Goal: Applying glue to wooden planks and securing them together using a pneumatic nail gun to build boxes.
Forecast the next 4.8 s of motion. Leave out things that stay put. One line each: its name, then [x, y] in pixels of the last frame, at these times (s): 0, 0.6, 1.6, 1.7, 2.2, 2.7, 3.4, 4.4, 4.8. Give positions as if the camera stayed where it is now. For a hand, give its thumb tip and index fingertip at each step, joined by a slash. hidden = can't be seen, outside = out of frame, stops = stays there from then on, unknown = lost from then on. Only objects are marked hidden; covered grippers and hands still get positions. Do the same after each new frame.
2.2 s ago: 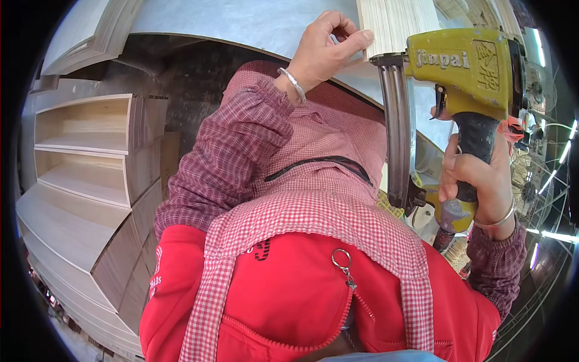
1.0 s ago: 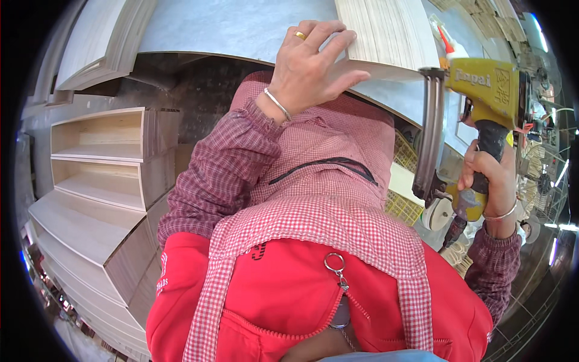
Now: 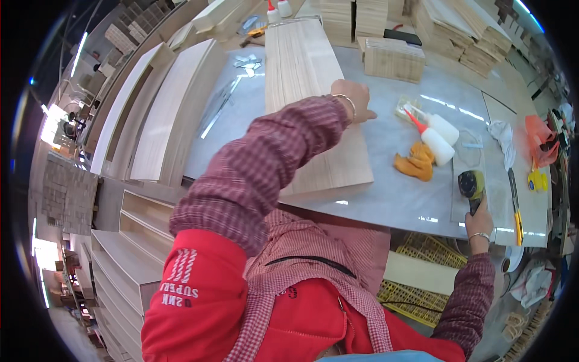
yellow pneumatic nail gun: [472, 193] [464, 194] [453, 196] [453, 196] [453, 196] [453, 196] [453, 196] [453, 196] hidden
wooden box frame with end panels: [309, 100] [275, 114] [296, 125] [298, 126] [301, 126] [297, 128] [294, 121] [301, 129] [311, 134]
white glue bottle with red nozzle: [435, 144] [435, 144] [435, 144] [435, 144] [435, 144] [435, 144] [426, 151] [400, 73] [326, 32]
left hand: [367, 109]/[355, 100] [275, 83]/[273, 85] [258, 148]/[261, 138] [260, 149]/[262, 140] [270, 158]/[271, 145] [267, 162]/[268, 148] [262, 160]/[264, 147] [272, 159]/[271, 145] [276, 159]/[273, 143]
right hand: [469, 213]/[484, 193] [461, 207]/[475, 192] [439, 149]/[449, 139] [439, 150]/[449, 141] [439, 151]/[444, 140] [437, 151]/[443, 140] [421, 166]/[431, 156] [425, 76]/[418, 79] [342, 25]/[347, 33]

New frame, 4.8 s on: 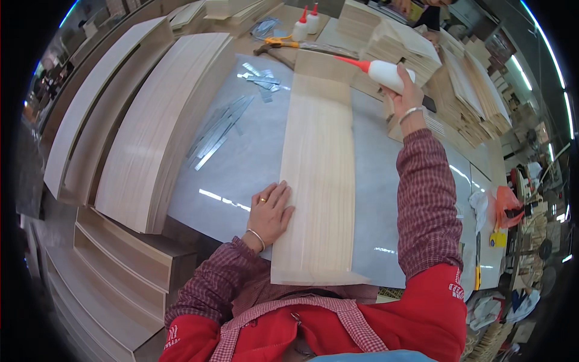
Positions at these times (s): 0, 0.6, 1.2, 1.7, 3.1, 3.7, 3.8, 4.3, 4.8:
white glue bottle with red nozzle: [386, 74] [344, 54] [339, 52] [348, 51] [402, 94] [355, 233] [351, 235] [353, 235] [384, 242]
right hand: [400, 67]/[396, 72] [353, 44]/[357, 53] [345, 43]/[356, 53] [351, 44]/[367, 50] [416, 85]/[416, 88] [389, 212]/[380, 192] [383, 217]/[377, 193] [381, 218]/[380, 195] [406, 231]/[407, 212]

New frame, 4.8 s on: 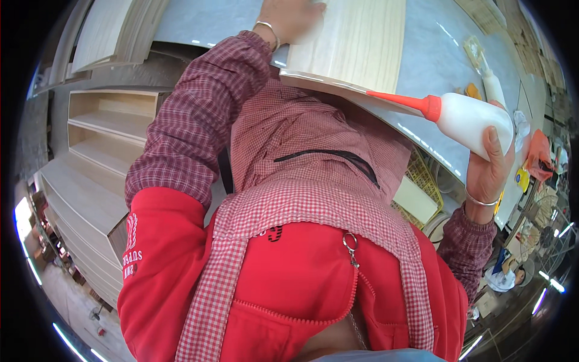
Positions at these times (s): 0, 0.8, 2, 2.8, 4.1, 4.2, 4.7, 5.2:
wooden box frame with end panels: [353, 32] [353, 32] outside outside outside stops
white glue bottle with red nozzle: [468, 121] [491, 159] [480, 117] [489, 134] [487, 130] [488, 140] stops
left hand: [312, 18]/[306, 8] [316, 13]/outside [250, 117]/[252, 91] [271, 117]/[275, 87] [74, 64]/[60, 74] [74, 64]/[60, 75] [69, 70]/[65, 79] [47, 77]/[52, 70]
right hand: [490, 124]/[489, 101] [507, 167]/[501, 151] [488, 127]/[484, 124] [479, 127]/[496, 132] [470, 128]/[479, 128] [468, 131]/[474, 130] [461, 145]/[462, 143] [451, 144]/[453, 139]

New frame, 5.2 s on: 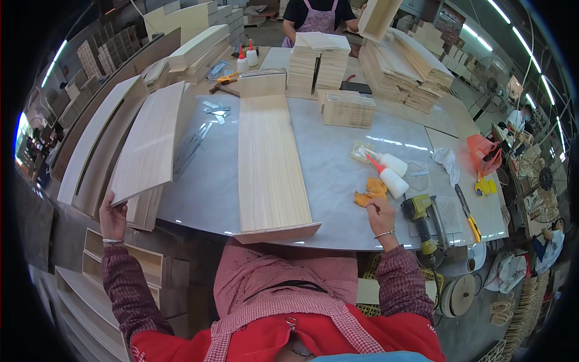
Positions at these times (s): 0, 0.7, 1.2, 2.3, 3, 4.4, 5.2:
long pale wooden plank: [149, 140] [173, 144] [241, 153] [266, 154] [269, 169] [275, 193] [275, 195]
left hand: [110, 195]/[114, 194] [134, 212]/[136, 201] [196, 224]/[202, 206] [233, 217]/[233, 201] [235, 216]/[233, 200] [229, 228]/[225, 215] [228, 225]/[226, 216]
right hand: [370, 207]/[368, 203] [355, 206]/[353, 204] [277, 187]/[275, 175] [306, 192]/[302, 177] [306, 189]/[303, 177] [323, 219]/[325, 213] [323, 220]/[324, 214]

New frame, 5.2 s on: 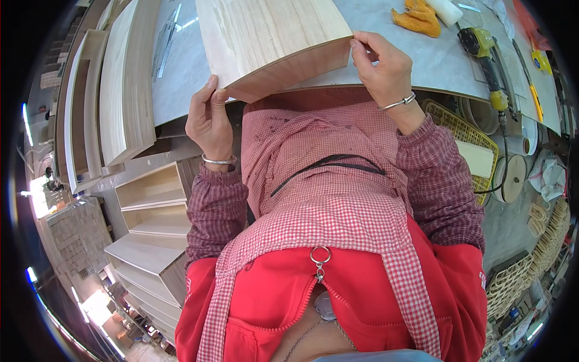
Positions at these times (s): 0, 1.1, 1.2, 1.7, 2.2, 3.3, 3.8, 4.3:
left hand: [221, 91]/[215, 80] [220, 91]/[214, 81] [220, 90]/[214, 80] [220, 90]/[215, 80] [221, 90]/[216, 80] [273, 66]/[282, 48] [266, 69]/[277, 50] [265, 66]/[276, 48]
right hand: [356, 46]/[355, 36] [353, 44]/[354, 32] [353, 44]/[355, 33] [354, 41]/[351, 33] [353, 41]/[351, 31] [355, 42]/[344, 31] [347, 45]/[336, 28] [489, 60]/[496, 47]

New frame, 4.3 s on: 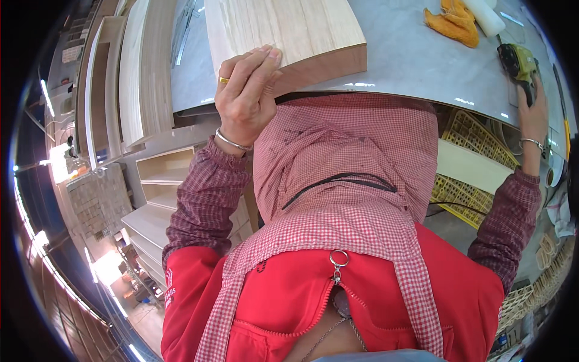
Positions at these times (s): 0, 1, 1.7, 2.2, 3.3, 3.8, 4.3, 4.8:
yellow pneumatic nail gun: [524, 78] [457, 70] [460, 57] [446, 40] [390, 24] [368, 37] [354, 36] [339, 35]
wooden box frame with end panels: [319, 69] [324, 70] [328, 70] [329, 69] [338, 57] [316, 66] [321, 63] [329, 66]
long pale wooden plank: [282, 23] [277, 28] [278, 29] [282, 29] [281, 17] [274, 29] [274, 14] [284, 13]
left hand: [272, 71]/[281, 55] [282, 66]/[290, 50] [286, 65]/[291, 51] [288, 65]/[292, 53] [297, 53]/[304, 37] [280, 61]/[272, 52] [284, 52]/[283, 43] [298, 58]/[290, 41]
right hand: [524, 84]/[533, 71] [452, 79]/[463, 120] [446, 66]/[462, 114] [437, 57]/[451, 95] [368, 54]/[405, 98] [347, 65]/[386, 118] unknown

